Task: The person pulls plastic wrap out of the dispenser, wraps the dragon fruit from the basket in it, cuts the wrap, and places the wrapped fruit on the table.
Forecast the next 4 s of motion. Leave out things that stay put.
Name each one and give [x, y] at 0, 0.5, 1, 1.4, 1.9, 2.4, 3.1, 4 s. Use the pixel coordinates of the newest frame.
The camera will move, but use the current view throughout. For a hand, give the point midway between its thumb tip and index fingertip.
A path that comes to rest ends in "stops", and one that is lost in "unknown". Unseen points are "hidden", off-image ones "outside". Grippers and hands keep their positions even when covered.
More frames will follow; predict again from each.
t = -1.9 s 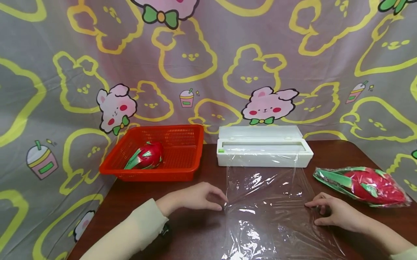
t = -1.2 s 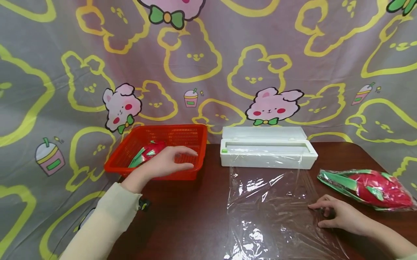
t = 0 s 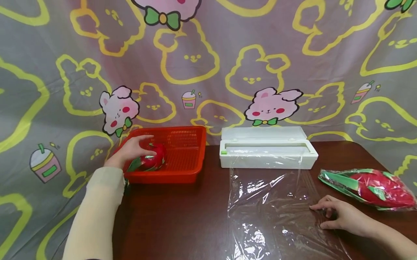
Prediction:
red dragon fruit with green leaves: [150, 158] [150, 156] [153, 156] [157, 157] [156, 156] [158, 148] [175, 139] [226, 152]
left hand: [154, 145] [154, 151] [159, 154] [163, 157] [162, 156] [163, 146] [184, 137] [233, 152]

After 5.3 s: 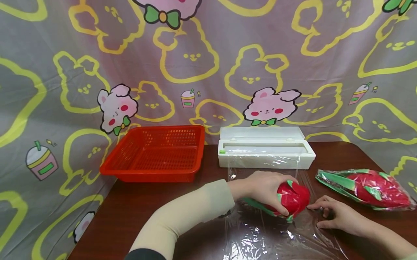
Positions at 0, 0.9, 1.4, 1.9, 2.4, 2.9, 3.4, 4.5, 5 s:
red dragon fruit with green leaves: [283, 199] [278, 201] [279, 203] stops
clear plastic wrap sheet: [275, 214] [275, 214] [275, 214] [275, 214] [275, 214] [275, 214] [275, 214] [277, 211] [277, 203]
left hand: [294, 199] [288, 200] [288, 202] [281, 201] [249, 199] [235, 241] [228, 256] [231, 245] [237, 227]
right hand: [313, 218] [315, 219] [319, 201] [315, 196] [323, 206] [329, 237] [335, 255] [336, 246] [334, 231]

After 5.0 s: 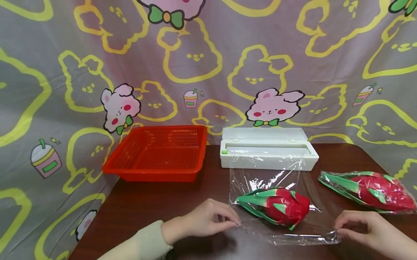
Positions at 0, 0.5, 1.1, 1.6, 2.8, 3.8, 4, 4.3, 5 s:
red dragon fruit with green leaves: [279, 207] [279, 207] [279, 207] [280, 205] [275, 199] stops
clear plastic wrap sheet: [279, 204] [278, 200] [276, 197] [277, 197] [272, 190] stops
left hand: [239, 228] [241, 215] [245, 208] [243, 206] [261, 182] [269, 185] [272, 190] [269, 190] [265, 188]
right hand: [337, 233] [329, 223] [320, 217] [322, 220] [297, 188] [293, 188] stops

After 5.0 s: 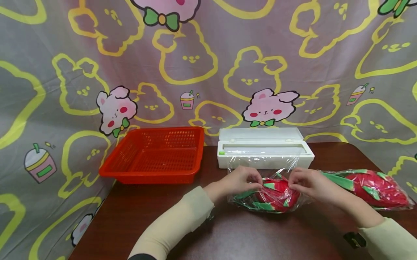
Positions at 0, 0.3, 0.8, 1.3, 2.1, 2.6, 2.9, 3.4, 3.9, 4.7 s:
red dragon fruit with green leaves: [272, 196] [271, 194] [270, 192] [269, 187] stops
left hand: [262, 187] [261, 187] [259, 183] [259, 172] [262, 170] [259, 164] [256, 180] [255, 189] [256, 187] [254, 185]
right hand: [289, 190] [291, 185] [289, 186] [288, 174] [282, 173] [291, 168] [294, 177] [287, 183] [284, 183] [283, 178]

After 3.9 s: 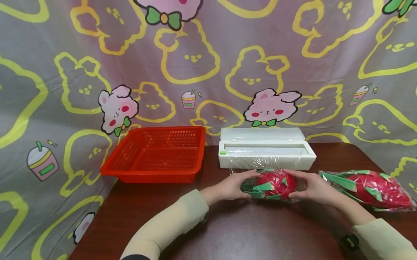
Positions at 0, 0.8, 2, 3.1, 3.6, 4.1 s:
red dragon fruit with green leaves: [269, 186] [268, 184] [269, 180] stops
left hand: [257, 187] [255, 185] [265, 178] stops
right hand: [286, 183] [285, 179] [283, 174] [303, 181] [294, 173] [291, 172]

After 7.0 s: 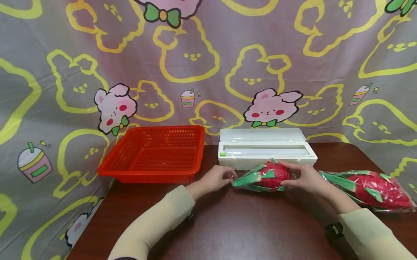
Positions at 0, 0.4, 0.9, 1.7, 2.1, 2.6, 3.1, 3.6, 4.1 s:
left hand: [234, 180] [241, 181] [243, 184] [237, 168] [232, 157] [229, 155] stops
right hand: [280, 172] [280, 172] [280, 173] [280, 160] [265, 151] [247, 150] [235, 149] [233, 151] [227, 153]

